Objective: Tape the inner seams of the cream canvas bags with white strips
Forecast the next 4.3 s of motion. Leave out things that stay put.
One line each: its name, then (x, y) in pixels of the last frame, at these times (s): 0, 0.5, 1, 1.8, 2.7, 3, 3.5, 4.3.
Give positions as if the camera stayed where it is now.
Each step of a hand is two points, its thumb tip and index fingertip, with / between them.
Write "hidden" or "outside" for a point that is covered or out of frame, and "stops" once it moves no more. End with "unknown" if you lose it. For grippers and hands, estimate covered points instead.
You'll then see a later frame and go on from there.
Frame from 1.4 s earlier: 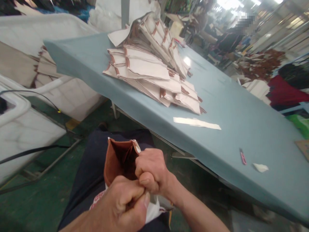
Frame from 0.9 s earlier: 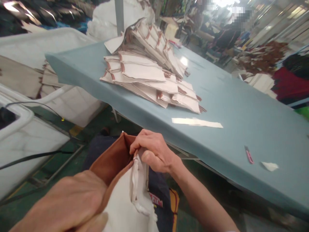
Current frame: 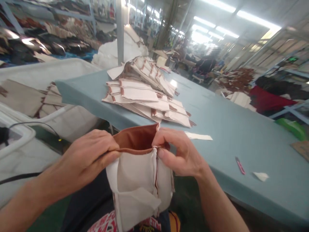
cream canvas bag with brown lining: (139, 175) (129, 181) (136, 180) (135, 180) (132, 183) (132, 183) (130, 181) (132, 183)
left hand: (116, 148)/(116, 157) (117, 153)/(119, 156) (133, 156)/(137, 164) (131, 160)/(133, 169) (132, 155)/(126, 167) (131, 152)/(126, 164) (127, 151)/(125, 161) (130, 161)/(120, 173)
right hand: (158, 152)/(160, 157) (146, 158)/(149, 161) (142, 161)/(148, 165) (141, 163)/(145, 165) (138, 160)/(140, 162) (137, 159)/(141, 159) (131, 159)/(138, 159) (129, 170)/(139, 168)

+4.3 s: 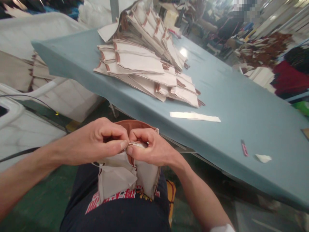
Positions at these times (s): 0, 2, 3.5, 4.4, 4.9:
cream canvas bag with brown lining: (128, 166) (130, 164) (137, 165) (130, 166) (128, 165)
left hand: (126, 143)/(113, 155) (113, 143)/(130, 149) (132, 155)/(127, 172) (124, 165)/(125, 176) (122, 158)/(121, 170)
right hand: (125, 153)/(137, 150) (131, 147)/(134, 151) (132, 158)/(145, 160) (138, 159)/(139, 169) (131, 160)/(140, 170)

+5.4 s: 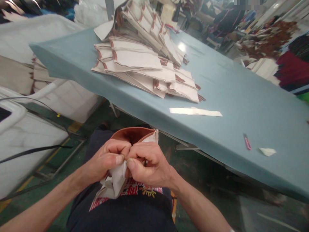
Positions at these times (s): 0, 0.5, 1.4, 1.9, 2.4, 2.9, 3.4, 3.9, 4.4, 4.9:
cream canvas bag with brown lining: (124, 164) (127, 157) (137, 154) (138, 155) (125, 156) (137, 152) (135, 155) (136, 155) (138, 157) (135, 160)
left hand: (130, 158)/(113, 163) (124, 139)/(111, 159) (128, 161)/(115, 177) (144, 175)/(134, 196) (107, 137)/(95, 158) (124, 144)/(131, 139) (124, 138)/(121, 149) (125, 138)/(123, 149) (117, 143)/(129, 149) (119, 147)/(127, 153)
right hand: (125, 163)/(131, 172) (141, 150)/(140, 158) (138, 142)/(149, 153) (132, 139)/(140, 151) (149, 140)/(146, 140) (146, 147)/(145, 151) (138, 147)/(140, 148) (137, 143)/(140, 148) (133, 142)/(140, 146) (134, 150)/(139, 151)

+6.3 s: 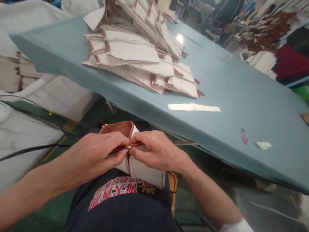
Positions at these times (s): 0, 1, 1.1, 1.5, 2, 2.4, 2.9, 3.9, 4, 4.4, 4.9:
cream canvas bag with brown lining: (131, 159) (129, 163) (129, 163) (130, 162) (126, 153) (130, 154) (130, 150) (130, 161) (135, 158) (144, 152) (145, 154)
left hand: (121, 146)/(126, 150) (99, 154)/(121, 155) (100, 154)/(120, 156) (114, 153)/(116, 157) (123, 155)/(113, 168) (127, 155)/(117, 168) (127, 154)/(113, 167) (127, 159)/(119, 181) (136, 159)/(124, 182) (146, 165)/(131, 176) (153, 162)/(128, 166)

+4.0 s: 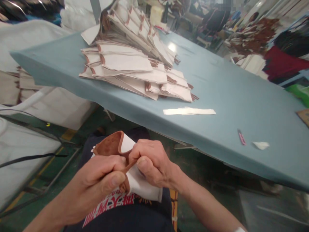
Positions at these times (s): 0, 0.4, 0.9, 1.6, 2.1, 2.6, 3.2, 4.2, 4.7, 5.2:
cream canvas bag with brown lining: (127, 168) (136, 161) (138, 162) (132, 165) (132, 166) (126, 157) (130, 157) (126, 163) (119, 169) (102, 174)
left hand: (127, 169)/(117, 193) (138, 174)/(125, 187) (146, 170)/(122, 176) (145, 171)/(121, 184) (137, 160)/(120, 166) (120, 157)/(115, 171) (145, 170)/(136, 180) (98, 143)/(98, 153) (105, 156)/(109, 154) (111, 153)/(99, 163)
right hand: (135, 165)/(130, 171) (123, 170)/(145, 176) (131, 176)/(147, 174) (136, 179)/(147, 180) (126, 176)/(141, 180) (122, 180)/(135, 166) (129, 220)/(129, 156) (148, 138)/(147, 142) (127, 144)/(129, 147) (121, 149)/(123, 151)

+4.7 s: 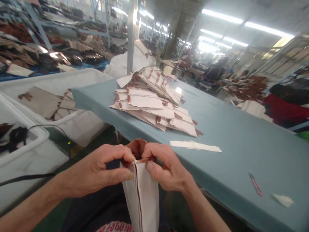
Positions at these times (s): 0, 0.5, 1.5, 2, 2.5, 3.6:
cream canvas bag with brown lining: (140, 186) (125, 189) (124, 191) (118, 197) (113, 200) (115, 198)
left hand: (136, 171)/(132, 172) (134, 171)/(122, 179) (124, 162)/(110, 178) (119, 167)/(106, 184) (118, 164)/(111, 178) (107, 169)/(121, 169)
right hand: (147, 166)/(148, 169) (139, 170)/(141, 172) (127, 173)/(135, 172) (118, 177)/(129, 175) (127, 165)/(124, 172) (117, 171)/(127, 173)

